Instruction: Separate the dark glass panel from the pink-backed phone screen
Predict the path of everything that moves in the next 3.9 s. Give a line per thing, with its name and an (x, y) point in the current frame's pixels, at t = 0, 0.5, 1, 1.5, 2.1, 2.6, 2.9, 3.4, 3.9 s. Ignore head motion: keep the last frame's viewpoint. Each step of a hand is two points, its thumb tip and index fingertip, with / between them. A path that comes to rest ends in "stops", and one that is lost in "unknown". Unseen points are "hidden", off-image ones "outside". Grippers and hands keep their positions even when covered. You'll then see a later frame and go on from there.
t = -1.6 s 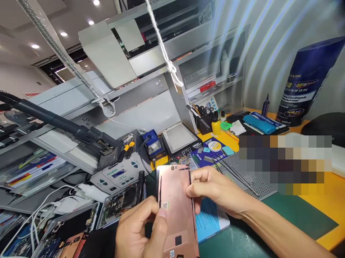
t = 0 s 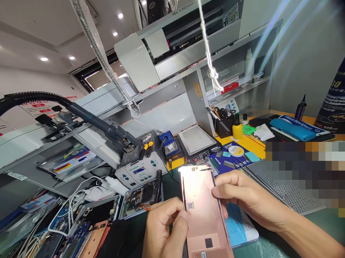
pink-backed phone screen: (204, 212) (200, 208) (205, 206) (196, 189) (213, 170) (209, 166) (211, 168) (213, 171) (199, 167)
dark glass panel: hidden hidden (186, 182) (186, 183) (196, 186) (193, 187) (195, 191) (195, 192) (188, 187)
left hand: (184, 207)/(189, 230) (177, 196)/(179, 183) (188, 206)/(216, 202) (199, 212)/(195, 186) (199, 208)/(184, 180) (195, 201)/(178, 180) (195, 197)/(181, 180) (197, 203)/(181, 180) (190, 197)/(174, 177)
right hand: (210, 192)/(223, 207) (207, 186)/(217, 201) (211, 180)/(215, 195) (215, 190)/(199, 165) (219, 173)/(217, 188) (223, 172)/(220, 191) (228, 170)/(228, 182) (229, 169)/(230, 180) (227, 163)/(219, 169)

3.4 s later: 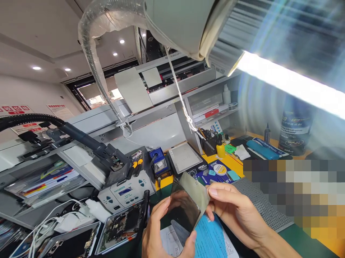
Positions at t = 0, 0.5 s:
pink-backed phone screen: (196, 192) (185, 187)
dark glass panel: (181, 214) (174, 209)
left hand: (182, 226)/(167, 201) (176, 220)/(161, 199)
right hand: (207, 190)/(209, 201) (206, 184)/(201, 190)

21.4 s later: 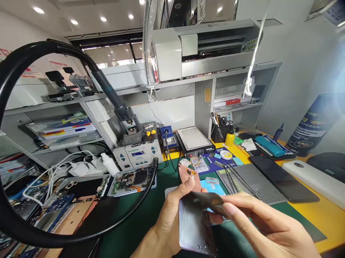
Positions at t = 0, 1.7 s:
pink-backed phone screen: (192, 215) (173, 170)
dark glass panel: (208, 202) (184, 200)
left hand: (192, 176)/(203, 185) (177, 164)/(181, 170)
right hand: (224, 208)/(218, 206) (236, 192)/(233, 188)

